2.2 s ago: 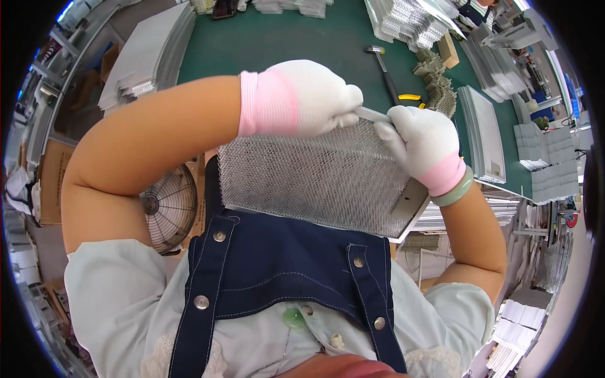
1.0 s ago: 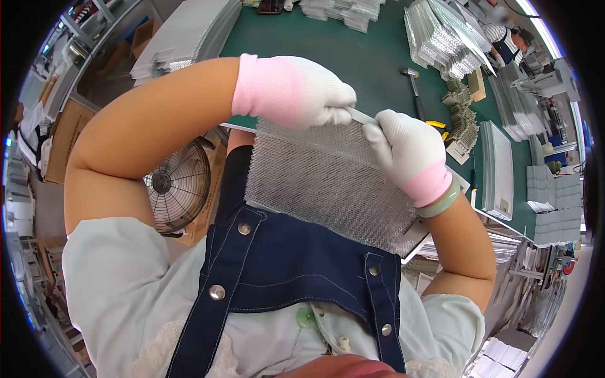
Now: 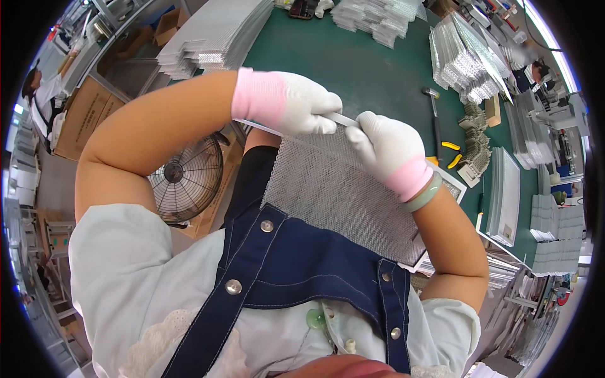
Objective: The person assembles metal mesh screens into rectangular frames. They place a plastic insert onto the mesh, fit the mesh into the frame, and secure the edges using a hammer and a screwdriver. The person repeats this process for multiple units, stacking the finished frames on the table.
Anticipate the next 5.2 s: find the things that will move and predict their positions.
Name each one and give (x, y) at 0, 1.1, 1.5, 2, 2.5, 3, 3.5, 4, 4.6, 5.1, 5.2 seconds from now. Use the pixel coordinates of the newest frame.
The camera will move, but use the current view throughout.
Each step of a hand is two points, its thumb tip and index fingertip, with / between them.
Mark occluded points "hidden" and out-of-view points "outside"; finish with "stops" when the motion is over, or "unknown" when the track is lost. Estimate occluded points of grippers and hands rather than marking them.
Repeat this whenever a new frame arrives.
metal mesh filter with aluminium frame: (345, 189) (429, 165) (423, 208) (440, 103) (436, 72) (434, 74) (433, 69) (426, 92) (400, 128) (403, 131) (405, 133)
left hand: (330, 133)/(321, 118) (354, 139)/(356, 135) (346, 138)/(352, 131) (351, 127)/(354, 115) (431, 23)/(430, 21) (415, 23)/(420, 18) (416, 20)/(421, 14) (412, 40)/(406, 37) (403, 68)/(391, 42) (410, 80)/(409, 56) (406, 82)/(410, 60)
right hand: (349, 130)/(366, 133) (404, 167)/(404, 147) (403, 169)/(399, 149) (403, 158)/(404, 148) (433, 129)/(434, 123) (494, 82)/(507, 77) (486, 71)/(493, 47) (491, 102)/(498, 81) (452, 121)/(454, 110) (455, 125)/(457, 115) (457, 129)/(460, 118)

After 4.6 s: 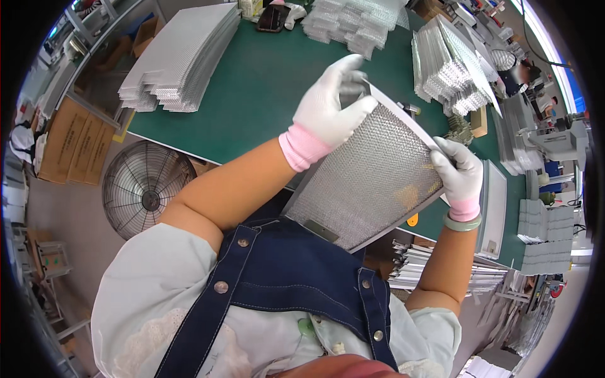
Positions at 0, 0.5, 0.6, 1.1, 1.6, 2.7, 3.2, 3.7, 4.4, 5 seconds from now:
metal mesh filter with aluminium frame: (369, 170) (371, 174) (374, 175) (367, 177) (359, 182) (443, 162) (382, 102) (388, 90) stops
small hammer with black handle: (412, 113) (412, 113) (412, 113) (412, 113) (412, 113) (412, 113) (412, 113) (450, 132) (485, 200) (464, 192)
left hand: (373, 101)/(359, 67) (380, 117)/(380, 84) (376, 119)/(382, 89) (375, 121)/(373, 89) (358, 122)/(359, 100) (452, 113)/(448, 66) (412, 186)/(415, 168) (414, 180)/(421, 150) (416, 186)/(420, 149) (416, 181)/(416, 151)
right hand: (431, 156)/(433, 140) (433, 159)/(437, 146) (436, 163)/(440, 149) (405, 135)/(416, 132) (390, 139)/(403, 124) (502, 159)/(506, 144) (406, 162)/(408, 160) (436, 154)/(437, 151) (467, 221)/(480, 200) (473, 221)/(476, 197)

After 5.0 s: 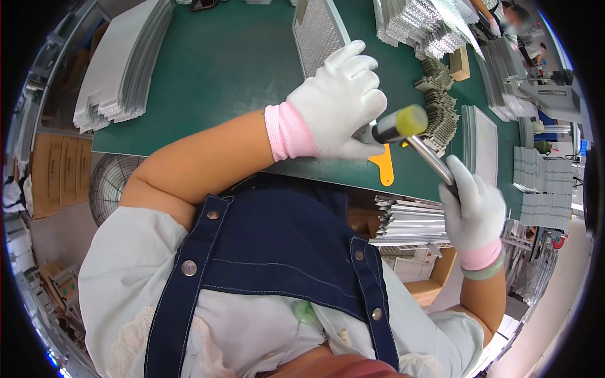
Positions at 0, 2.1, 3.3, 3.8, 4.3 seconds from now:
metal mesh filter with aluminium frame: (321, 45) (321, 48) (332, 53) (274, 128) (292, 106)
small hammer with black handle: (430, 159) (404, 165) stops
power screwdriver with grey housing: (553, 99) (515, 98) (452, 69) (471, 85) (474, 93)
left hand: (373, 144)/(367, 108) (398, 137)/(396, 108) (399, 133)/(404, 106) (342, 145)/(343, 115) (279, 31)/(268, 11)

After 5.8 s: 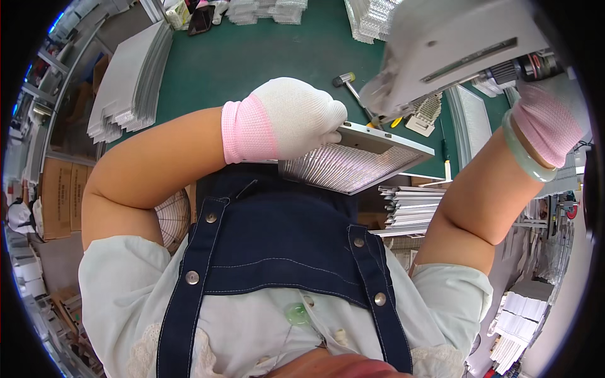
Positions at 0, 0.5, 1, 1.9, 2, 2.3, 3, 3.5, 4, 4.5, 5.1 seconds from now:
metal mesh filter with aluminium frame: (354, 163) (355, 165) (354, 171) (270, 81) (239, 72) (252, 83) (271, 90) (273, 77) (209, 118) (203, 105) (207, 108)
power screwdriver with grey housing: hidden (442, 52) (400, 56) (482, 43) (489, 42) (506, 22) (506, 22) (506, 22) (506, 22) (506, 22) hidden
green-handled screwdriver: (444, 149) (444, 149) (444, 149) (444, 149) (444, 149) (444, 149) (404, 145) (337, 142) (306, 112) (308, 132) (333, 167)
left hand: (323, 138)/(326, 123) (335, 140)/(326, 125) (348, 147)/(354, 127) (186, 75)/(186, 67) (119, 88)/(131, 80) (148, 105)/(154, 97) (177, 74)/(175, 65) (276, 130)/(312, 88) (231, 154)/(243, 121) (238, 144)/(258, 110) (243, 156)/(267, 126)

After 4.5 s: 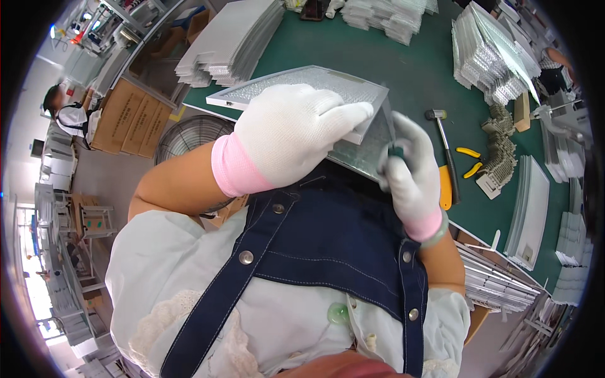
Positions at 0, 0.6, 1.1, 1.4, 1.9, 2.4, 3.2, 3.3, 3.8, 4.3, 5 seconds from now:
metal mesh filter with aluminium frame: (312, 87) (314, 91) (316, 92) (311, 96) (306, 108) (310, 110) (313, 109) (311, 108) (315, 75) (283, 39) (262, 51)
green-handled screwdriver: (396, 151) (409, 190) (408, 189) (400, 190) (378, 222) (386, 204) (383, 213) (383, 213) (409, 196) (402, 177) (396, 180)
left hand: (332, 135)/(364, 113) (332, 149)/(366, 130) (329, 151)/(358, 129) (318, 158)/(344, 134) (305, 183)/(324, 166) (315, 174)/(338, 151) (309, 175)/(337, 151) (308, 173)/(334, 150) (304, 123)/(312, 95) (262, 61)/(254, 54) (225, 39)/(225, 36)
right hand: (380, 158)/(390, 127) (402, 205)/(413, 182) (409, 205)/(410, 183) (418, 218)/(401, 191) (380, 223)/(370, 224) (397, 231)/(388, 199) (385, 210)/(365, 207) (384, 209)/(363, 208) (407, 211)/(404, 188) (402, 191)/(402, 169) (396, 202)/(397, 170)

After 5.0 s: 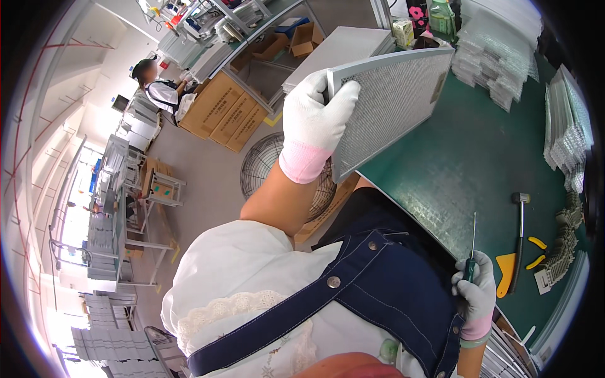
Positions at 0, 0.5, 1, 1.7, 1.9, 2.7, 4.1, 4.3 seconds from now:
metal mesh filter with aluminium frame: (388, 109) (412, 136) (439, 155) (542, 139) (549, 137) (495, 199) hidden hidden
green-handled screwdriver: (470, 266) (503, 242) (508, 249) (514, 259) (513, 262) (518, 306) hidden hidden
left hand: (352, 85)/(351, 80) (493, 60)/(494, 52) (538, 113)/(539, 92) (526, 93)/(535, 38) (526, 97)/(538, 43) (532, 152)/(534, 95) (424, 142)/(424, 119) (405, 111)/(403, 81)
right hand: (462, 284)/(473, 252) (488, 242)/(500, 218) (451, 250)/(453, 239) (503, 239)/(514, 245) (506, 239)/(517, 246) (515, 291)/(528, 291) unknown

